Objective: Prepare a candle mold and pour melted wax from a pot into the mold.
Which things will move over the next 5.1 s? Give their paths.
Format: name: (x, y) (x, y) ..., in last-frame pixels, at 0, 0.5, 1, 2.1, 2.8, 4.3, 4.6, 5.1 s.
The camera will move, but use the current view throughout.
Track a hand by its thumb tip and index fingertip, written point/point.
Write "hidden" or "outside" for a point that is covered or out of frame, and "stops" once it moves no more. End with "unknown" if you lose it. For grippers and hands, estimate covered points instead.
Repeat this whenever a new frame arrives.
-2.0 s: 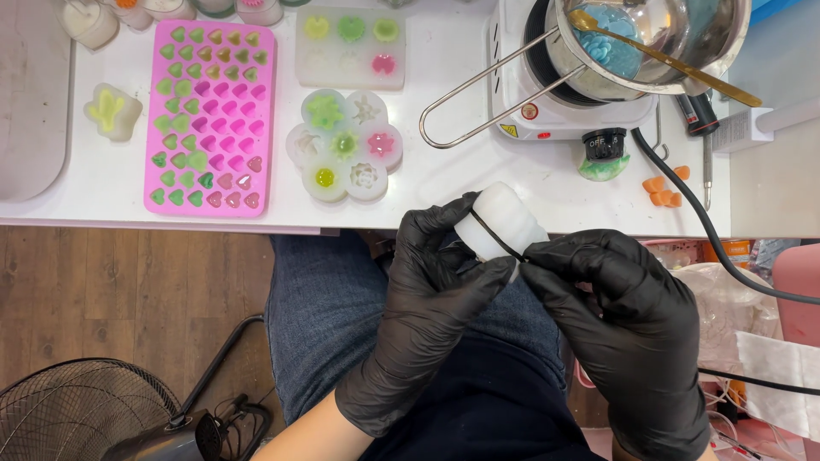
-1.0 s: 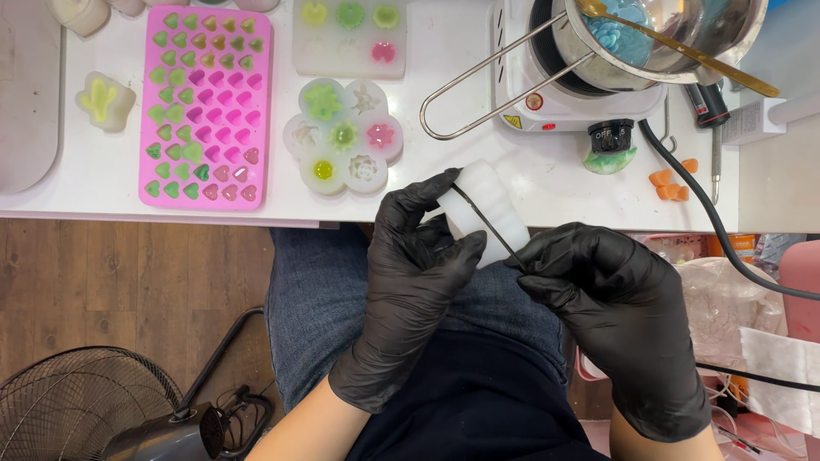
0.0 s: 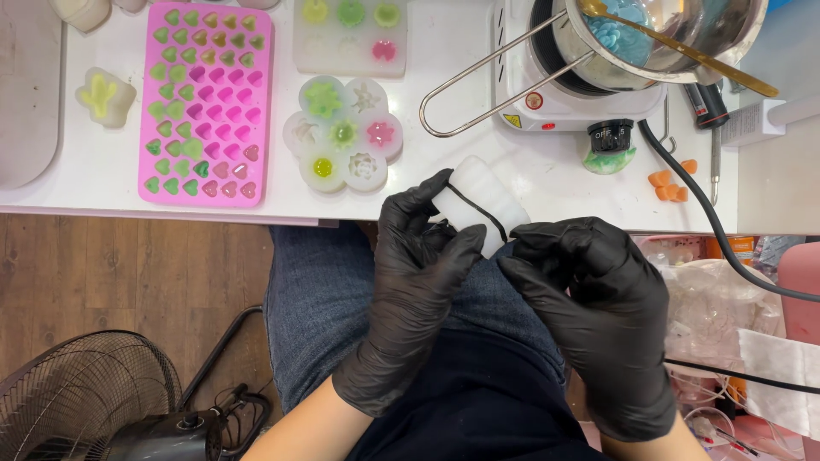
white silicone candle mold: (480, 206) (490, 216) (439, 196) (503, 229) (515, 239) (513, 229) (514, 235) (517, 236)
black elastic band: (480, 210) (490, 221) (436, 203) (499, 237) (516, 242) (510, 234) (511, 243) (519, 244)
left hand: (480, 238)/(448, 180) (488, 249)/(455, 183) (427, 219)/(411, 166) (510, 265)/(491, 205) (515, 275)/(495, 203) (521, 256)/(511, 188) (518, 257)/(507, 189) (517, 251)/(509, 191)
right hand: (513, 270)/(527, 241) (524, 263)/(544, 240) (554, 275)/(569, 252) (522, 280)/(535, 252) (563, 284)/(566, 244) (529, 278)/(543, 249) (544, 288)/(560, 266) (566, 288)/(570, 254)

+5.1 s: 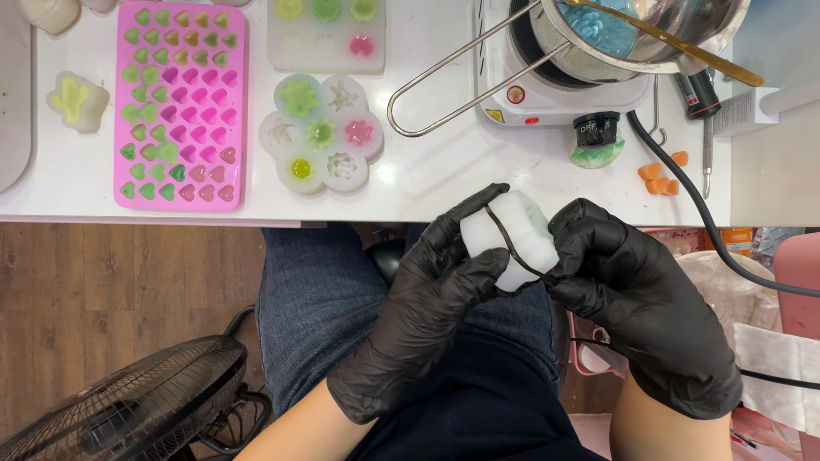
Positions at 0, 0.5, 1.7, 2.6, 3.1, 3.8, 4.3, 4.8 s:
white silicone candle mold: (509, 239) (490, 226) (503, 249) (495, 232) (496, 241) (501, 248) (476, 238) (482, 242)
black elastic band: (511, 247) (486, 241) (500, 255) (496, 244) (487, 251) (499, 258) (463, 248) (463, 256)
left hand: (506, 258)/(499, 193) (469, 230)/(497, 214) (496, 272)/(500, 228) (468, 226)/(511, 206) (473, 251)/(512, 205) (482, 257)/(509, 211) (421, 200)/(507, 228) (427, 207)/(507, 214)
right hand: (560, 293)/(564, 258) (578, 272)/(585, 246) (556, 288)/(554, 264) (511, 284)/(537, 246) (511, 287)/(530, 262) (537, 299)/(550, 278) (534, 284)/(550, 258) (494, 285)/(510, 257)

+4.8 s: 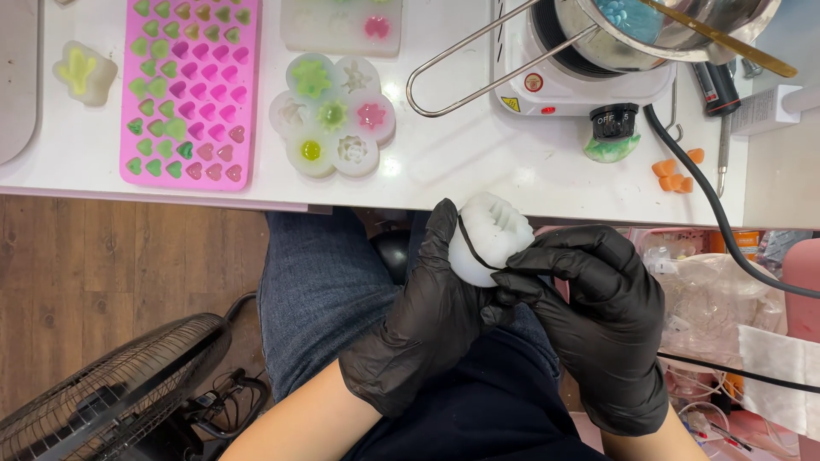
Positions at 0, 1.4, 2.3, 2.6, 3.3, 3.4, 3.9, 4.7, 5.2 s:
white silicone candle mold: (491, 238) (490, 244) (495, 257) (486, 256) (507, 201) (511, 197) (501, 177) (497, 189) (498, 191)
black elastic band: (473, 251) (475, 254) (460, 268) (457, 252) (480, 182) (493, 167) (475, 168) (468, 184) hidden
left hand: (437, 201)/(517, 211) (447, 198)/(519, 215) (468, 213)/(518, 245) (506, 267)/(524, 252) (470, 172)/(508, 160) (480, 167)/(499, 150) (464, 194)/(470, 135) (487, 223)/(485, 143) (493, 231)/(509, 139)
right hand: (503, 281)/(520, 253) (512, 306)/(523, 273) (536, 303)/(565, 257) (512, 331)/(542, 258) (500, 250)/(539, 158) (504, 233)/(535, 155) (497, 222)/(531, 141) (510, 226)/(518, 161) (543, 196)/(537, 182)

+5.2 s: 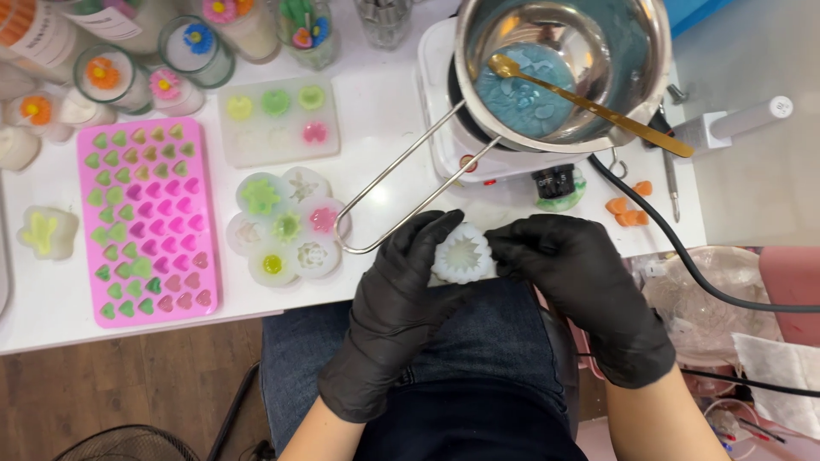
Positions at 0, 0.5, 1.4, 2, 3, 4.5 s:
white silicone candle mold: (463, 254) (460, 257) (457, 258) (482, 314) (478, 330) (471, 304)
black elastic band: hidden hidden hidden (481, 322) (472, 350) (465, 316)
left hand: (464, 295)/(458, 213) (466, 290)/(459, 215) (458, 295)/(454, 213) (480, 378)/(499, 262) (510, 405)/(492, 282) (498, 357)/(477, 263)
right hand: (505, 251)/(498, 236) (490, 243)/(492, 248) (498, 256)/(488, 241) (522, 359)/(544, 311) (523, 364)/(531, 330) (519, 340)/(528, 312)

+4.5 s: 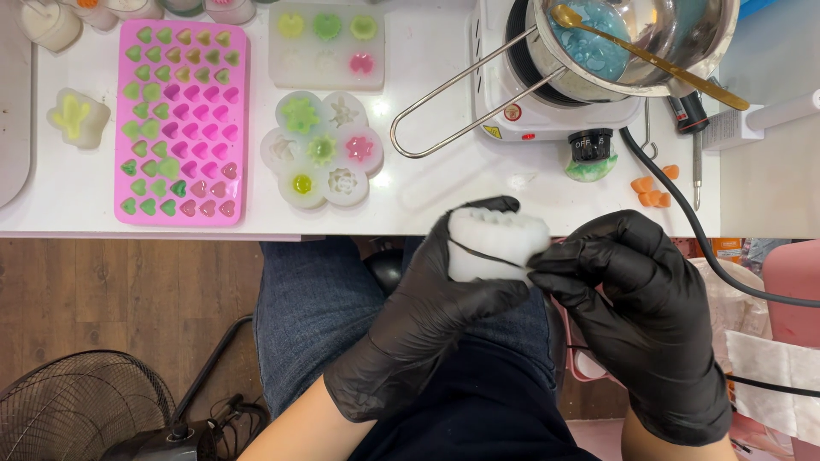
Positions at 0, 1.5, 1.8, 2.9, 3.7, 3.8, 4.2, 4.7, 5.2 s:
white silicone candle mold: (496, 246) (480, 194) (488, 209) (499, 259) (499, 266) (501, 264) (498, 256) (487, 223) (468, 217)
black elastic band: (488, 257) (449, 198) (465, 210) (515, 272) (513, 289) (512, 286) (507, 281) (455, 213) (439, 213)
left hand: (522, 290)/(509, 206) (470, 232)/(457, 151) (478, 243)/(456, 169) (493, 258)/(514, 214) (496, 266)/(508, 220) (494, 262)/(510, 218) (488, 250)/(505, 209) (483, 254)/(469, 168) (470, 254)/(450, 166)
right hand: (539, 286)/(556, 254) (489, 244)/(504, 166) (492, 262)/(505, 181) (526, 306)/(552, 262) (535, 308)/(559, 271) (538, 303)/(559, 273) (538, 295)/(557, 271) (502, 259)/(515, 193) (577, 209)/(588, 197)

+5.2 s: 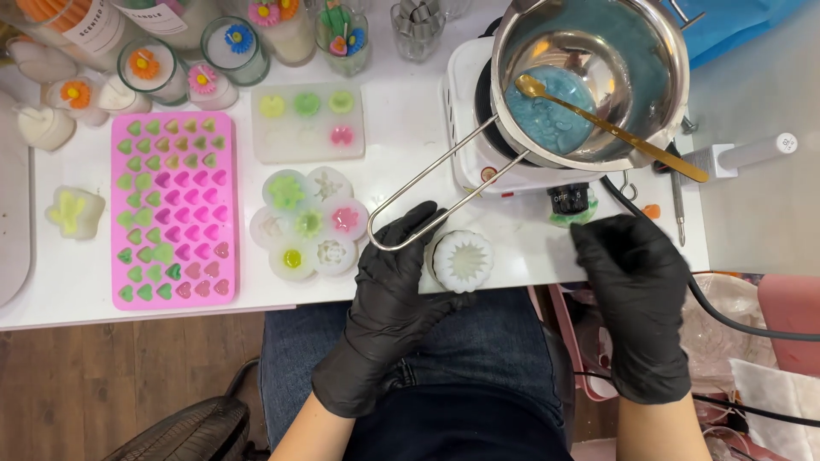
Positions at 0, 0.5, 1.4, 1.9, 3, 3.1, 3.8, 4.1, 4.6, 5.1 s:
long gold spoon: (610, 129) (610, 129) (610, 129) (610, 129) (642, 112) (644, 133) (679, 106) (692, 120) (708, 128) (635, 195)
steel melting pot with wire handle: (589, 79) (589, 79) (589, 79) (589, 79) (589, 79) (589, 79) (589, 79) (589, 79) (584, 69) (495, 145)
left hand: (467, 296)/(439, 215) (466, 297)/(445, 214) (459, 296)/(439, 220) (456, 297)/(442, 225) (466, 294)/(444, 226) (469, 294)/(446, 226) (483, 311)/(442, 214) (474, 318)/(436, 263) (471, 195)/(444, 161) (384, 281)/(368, 250)
right hand: (568, 243)/(577, 230) (555, 219)/(568, 203) (540, 219)/(593, 200) (538, 216)/(583, 210) (657, 136)/(666, 112) (661, 128)/(664, 107) (744, 122)/(726, 106) (769, 138)/(749, 112) (771, 193)/(749, 183) (710, 244)/(699, 223)

